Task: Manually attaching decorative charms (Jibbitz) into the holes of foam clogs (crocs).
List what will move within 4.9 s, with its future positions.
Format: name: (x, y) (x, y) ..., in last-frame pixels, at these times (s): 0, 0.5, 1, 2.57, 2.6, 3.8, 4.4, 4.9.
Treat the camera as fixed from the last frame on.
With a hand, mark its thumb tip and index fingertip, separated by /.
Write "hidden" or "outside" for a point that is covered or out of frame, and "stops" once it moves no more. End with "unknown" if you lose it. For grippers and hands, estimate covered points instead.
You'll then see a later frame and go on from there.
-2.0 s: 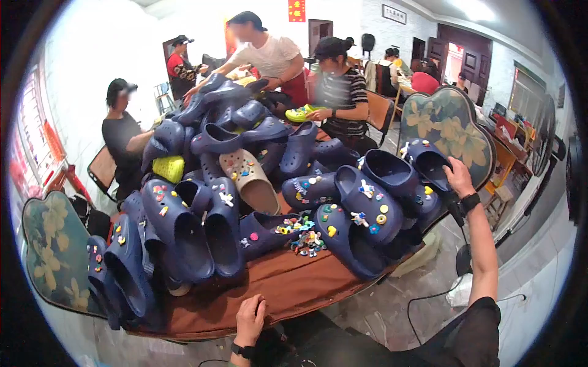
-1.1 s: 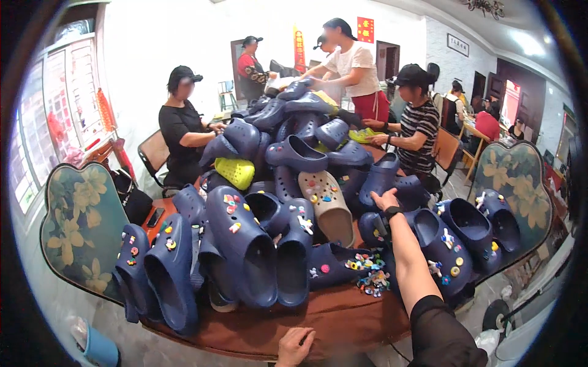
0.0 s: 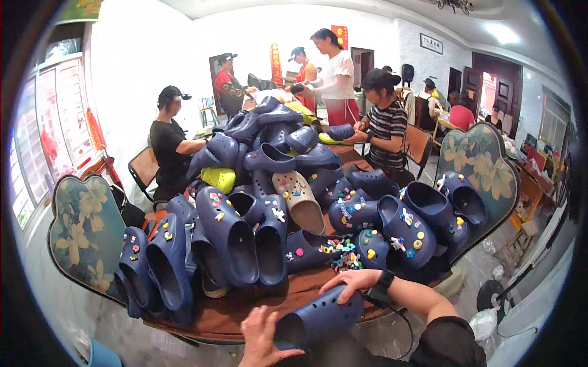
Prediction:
navy clog with Alice decorations: (317, 318) (301, 307) (303, 307) (304, 306) (304, 306) (306, 306) stops
left hand: (298, 345)/(267, 309) (306, 339)/(271, 309) (309, 339)/(274, 312) (310, 339)/(275, 311) (311, 339)/(275, 311) (314, 338)/(279, 310) (306, 335)/(277, 300) (306, 333)/(277, 299)
right hand: (339, 301)/(320, 292) (331, 289)/(333, 286) (328, 248)/(326, 242) (329, 254)/(342, 248) (330, 250)/(344, 248) (336, 240)/(347, 249) (351, 259)/(346, 250) (347, 253)/(341, 246)

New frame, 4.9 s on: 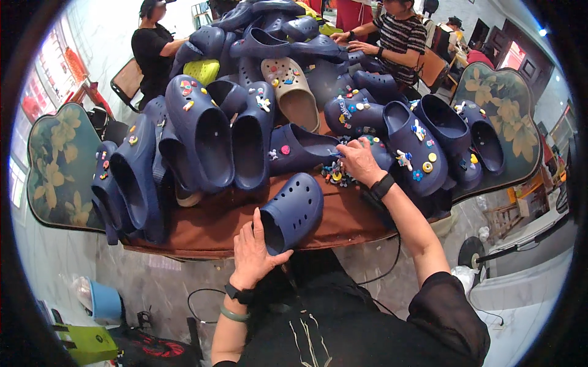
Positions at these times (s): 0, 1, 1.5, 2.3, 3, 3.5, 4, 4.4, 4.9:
blue Alice banner charm: hidden (311, 216) (307, 224) (304, 222) (302, 224) (306, 224) (304, 224) (302, 227) (305, 230)
left hand: (287, 253)/(256, 208) (289, 253)/(258, 209) (290, 255)/(257, 209) (289, 259)/(259, 212) (286, 259)/(258, 211) (284, 259)/(258, 211) (285, 261)/(260, 212) (285, 262)/(262, 211) (299, 252)/(286, 211)
right hand: (344, 160)/(338, 151) (312, 218)/(315, 204) (310, 224)/(313, 216) (308, 224)/(310, 220) (308, 242)/(302, 224) (319, 236)/(306, 224) (313, 245)/(303, 224) (318, 237)/(302, 228) (343, 182)/(340, 172)

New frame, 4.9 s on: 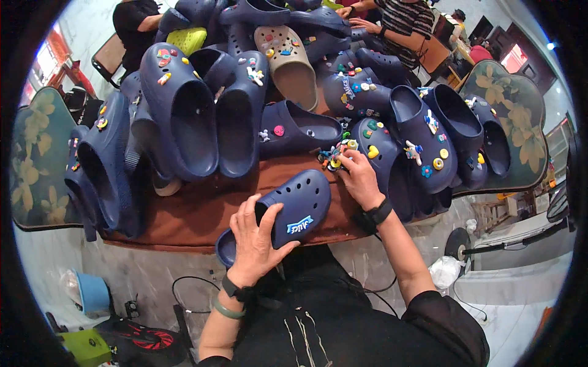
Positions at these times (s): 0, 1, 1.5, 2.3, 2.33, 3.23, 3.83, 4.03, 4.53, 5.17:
navy clog with Alice decorations: (284, 214) (277, 224) (276, 224) (277, 227) (277, 226) (286, 214) (282, 217) (282, 216) (282, 217) hidden
round yellow charm: hidden (292, 190) (287, 189) (286, 198) (287, 198) (279, 198) (283, 196) (282, 193) (281, 193) hidden
left hand: (293, 248)/(279, 204) (296, 247)/(287, 218) (296, 246)/(287, 216) (295, 248)/(287, 216) (295, 248)/(287, 216) (292, 247)/(279, 215) (294, 247)/(282, 213) stops
right hand: (341, 169)/(338, 158) (295, 192)/(290, 183) (288, 187)/(284, 181) (287, 201)/(288, 192) (287, 202)/(290, 194) (336, 158)/(335, 150) (303, 189)/(305, 183) (300, 188)/(304, 176) (297, 187)/(305, 180) (342, 163)/(338, 157)

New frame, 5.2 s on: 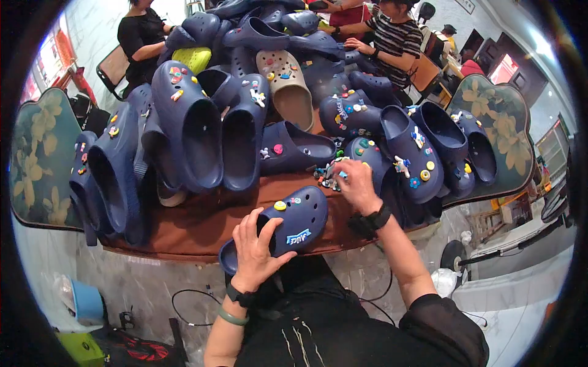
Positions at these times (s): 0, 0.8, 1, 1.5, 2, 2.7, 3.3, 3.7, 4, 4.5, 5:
navy clog with Alice decorations: hidden hidden (283, 225) hidden hidden (283, 227) (280, 228) (281, 224) (284, 226) (285, 189) (374, 240)
blue Alice banner charm: hidden hidden (298, 236) hidden hidden (300, 237) (300, 236) (295, 236) (289, 239) (300, 190) (379, 263)
round yellow charm: hidden hidden (280, 204) hidden hidden (282, 205) (282, 204) (278, 206) (272, 209) (257, 174) (357, 218)
small pink and teal charm: hidden hidden (295, 200) hidden hidden (296, 200) (295, 199) (291, 203) (288, 204) (271, 154) (382, 207)
blue Alice banner charm: (343, 174) (350, 159) (332, 188) (347, 173) (338, 183) (316, 206) (311, 205) (310, 205) (307, 211) (295, 144) (407, 213)
right hand: (335, 179)/(332, 173) (349, 166)/(346, 161) (335, 182)/(328, 183) (348, 174)/(348, 172) (335, 183)/(339, 184) (316, 210)/(313, 186) (312, 208)/(308, 187) (312, 206)/(314, 193) (306, 209)/(310, 197) (315, 232)/(324, 192) (425, 274)/(427, 180)

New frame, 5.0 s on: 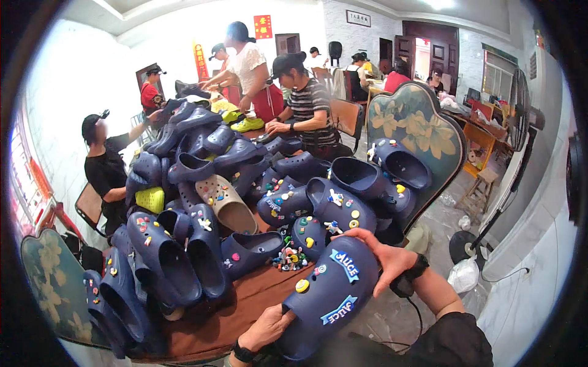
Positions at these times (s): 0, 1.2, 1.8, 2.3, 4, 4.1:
navy clog with Alice decorations: (326, 296) (390, 156) (389, 155) (384, 154) stops
blue Alice banner charm: (345, 264) (376, 135) (371, 135) (368, 136) (357, 138) (357, 138)
left hand: (294, 312)/(302, 308) (299, 322)/(284, 303) (296, 326)/(284, 310) (293, 326)/(283, 310) (242, 330)/(235, 325) (243, 329)/(236, 324)
right hand: (377, 303)/(342, 233) (406, 152)/(401, 144) (405, 153)/(402, 150) (406, 149)/(397, 140) (213, 183)/(207, 163) (212, 182)/(207, 162)

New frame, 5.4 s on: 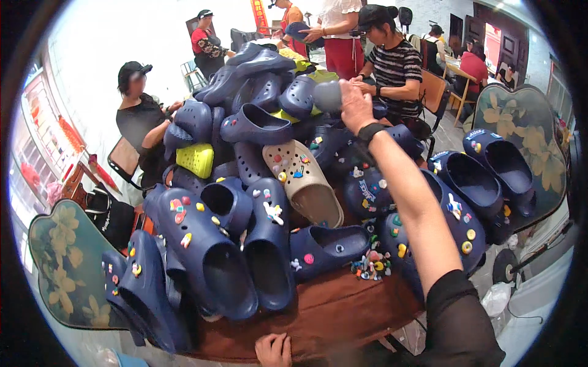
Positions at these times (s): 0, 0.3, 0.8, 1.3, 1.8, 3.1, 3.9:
plain navy clog: (329, 99) (374, 116) (334, 347) (311, 326) (317, 321) (316, 328) (318, 330)
left hand: (286, 338)/(284, 335) (289, 335)/(283, 329) outside/(291, 349) outside/(284, 343) (329, 355)/(304, 334) (325, 347)/(310, 327) (329, 351)/(321, 343)
right hand: (344, 106)/(339, 83) (382, 115)/(376, 66) (387, 313)/(363, 285) (345, 259)/(343, 254) (320, 263)/(319, 242) (367, 258)/(363, 249) (377, 266)/(372, 263)

